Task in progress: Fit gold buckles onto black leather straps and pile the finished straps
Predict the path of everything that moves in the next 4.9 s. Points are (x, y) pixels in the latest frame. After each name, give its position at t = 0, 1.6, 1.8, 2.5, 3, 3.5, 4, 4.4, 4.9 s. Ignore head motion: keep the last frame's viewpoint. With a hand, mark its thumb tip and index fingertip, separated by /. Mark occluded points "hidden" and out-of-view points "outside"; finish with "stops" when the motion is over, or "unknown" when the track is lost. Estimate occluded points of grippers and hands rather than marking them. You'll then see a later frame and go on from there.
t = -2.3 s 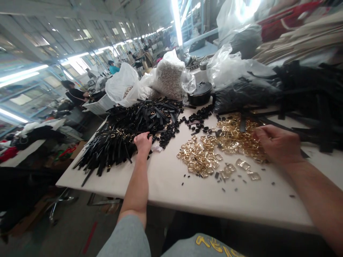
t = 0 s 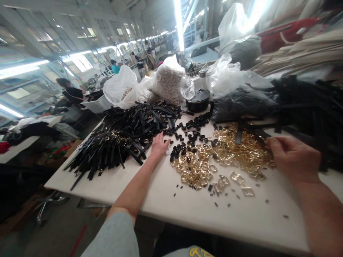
black leather strap: hidden hidden hidden hidden hidden hidden hidden (264, 135) (276, 136)
pile of small black keeper loops: (188, 136) (190, 140) (188, 140) (190, 140) (184, 148) (184, 147) (186, 152) (187, 148) (187, 148)
left hand: (169, 139)/(164, 133) (190, 120)/(190, 120) (192, 116)/(192, 120) (213, 117)/(214, 114) (208, 136)/(212, 135) (195, 126)/(197, 125) (196, 142)/(202, 143) (163, 141)/(172, 139) (187, 153)/(190, 151)
right hand: (271, 140)/(270, 140) (261, 141)/(259, 143) (261, 141)/(259, 143) (260, 141)/(257, 144) (260, 141)/(256, 144) (260, 141)/(256, 145) (259, 141)/(255, 144) (277, 142)/(274, 140) (297, 140)/(286, 136)

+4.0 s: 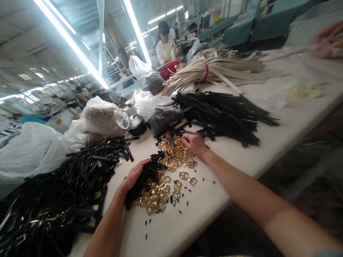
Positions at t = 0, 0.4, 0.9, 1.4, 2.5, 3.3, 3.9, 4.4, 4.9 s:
black leather strap: hidden (183, 132) (186, 131) (160, 171) (158, 181) (164, 175) (159, 176) (155, 176) (158, 171)
left hand: (143, 165)/(150, 161) (105, 187)/(119, 177) (131, 184)/(137, 179) (143, 183)/(147, 171) (146, 185)/(145, 180) (152, 181)/(153, 183) unknown
right hand: (182, 138)/(182, 141) (190, 134)/(189, 133) (194, 129)/(190, 129) (176, 160)/(172, 157) (153, 183)/(154, 180) (157, 178)/(160, 176) unknown

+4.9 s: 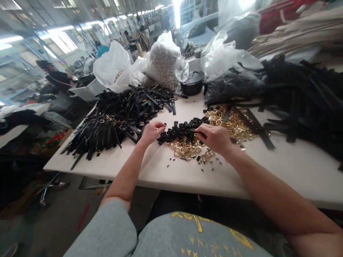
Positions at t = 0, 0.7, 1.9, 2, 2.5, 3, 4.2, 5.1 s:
small black keeper loop: (165, 125) (170, 128) (190, 129) (190, 130) (190, 132) stops
left hand: (164, 128)/(165, 128) (168, 129)/(170, 129) (191, 131)/(191, 128) (190, 131)/(190, 128) (191, 132)/(187, 129) (192, 135)/(190, 132) (193, 133)/(188, 134) (190, 132)/(187, 132)

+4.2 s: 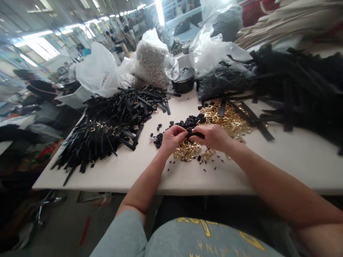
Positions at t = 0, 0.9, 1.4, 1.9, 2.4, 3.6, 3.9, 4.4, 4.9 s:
black leather strap: (198, 134) (196, 135) (206, 126) (204, 127) (202, 128) (200, 133) (199, 135) stops
left hand: (189, 133)/(184, 133) (187, 131)/(183, 131) (188, 143)/(186, 141) (192, 147)/(192, 148) (190, 143)/(191, 144) (183, 131)/(179, 135) (185, 132)/(179, 135) (186, 133)/(182, 135) (188, 133)/(186, 132)
right hand: (190, 136)/(193, 136) (188, 136)/(188, 133) (197, 123)/(198, 124) (195, 126)/(196, 125) (195, 127)/(195, 127) (191, 132)/(190, 131) (189, 135)/(189, 134) (189, 138)/(188, 138) (189, 136)/(189, 134)

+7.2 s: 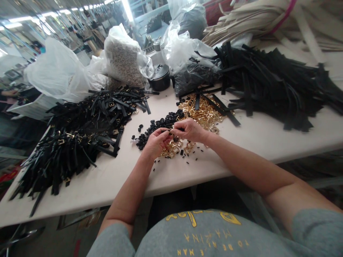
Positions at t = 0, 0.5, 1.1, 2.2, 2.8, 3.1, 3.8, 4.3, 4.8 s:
black leather strap: (176, 129) (174, 131) (169, 132) (171, 132) (173, 134) (173, 137) (172, 135) (168, 123) (167, 108)
left hand: (170, 132)/(167, 131) (168, 132)/(164, 131) (171, 133)/(168, 132) (171, 133)/(167, 131) (169, 133)/(170, 127) (169, 134)/(166, 134) (172, 138)/(170, 138) (167, 130)/(166, 130) (173, 131)/(172, 131)
right hand: (170, 131)/(181, 135) (174, 134)/(178, 136) (174, 134)/(179, 137) (170, 134)/(178, 137) (171, 133)/(177, 136) (170, 135)/(177, 138) (172, 126)/(173, 128) (167, 135)/(167, 132) (169, 126)/(169, 128)

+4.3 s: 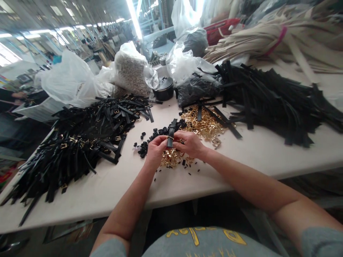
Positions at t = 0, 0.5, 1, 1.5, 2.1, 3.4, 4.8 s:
black leather strap: (171, 132) (171, 119) (166, 119) (165, 122) (164, 122) (161, 127) (168, 131)
small black keeper loop: hidden hidden (145, 133) (147, 130) (166, 138) (172, 139) (170, 139)
left hand: (170, 139)/(169, 139) (176, 141)/(175, 140) (144, 136)/(145, 134) (147, 132)/(148, 131) (168, 137)/(162, 139) (172, 141)/(170, 139) (169, 138)/(168, 140)
right hand: (170, 144)/(170, 141) (173, 136)/(173, 137) (173, 137)/(176, 139) (173, 138)/(177, 141) (173, 138)/(176, 142) (174, 141)/(178, 143) (173, 140)/(171, 138)

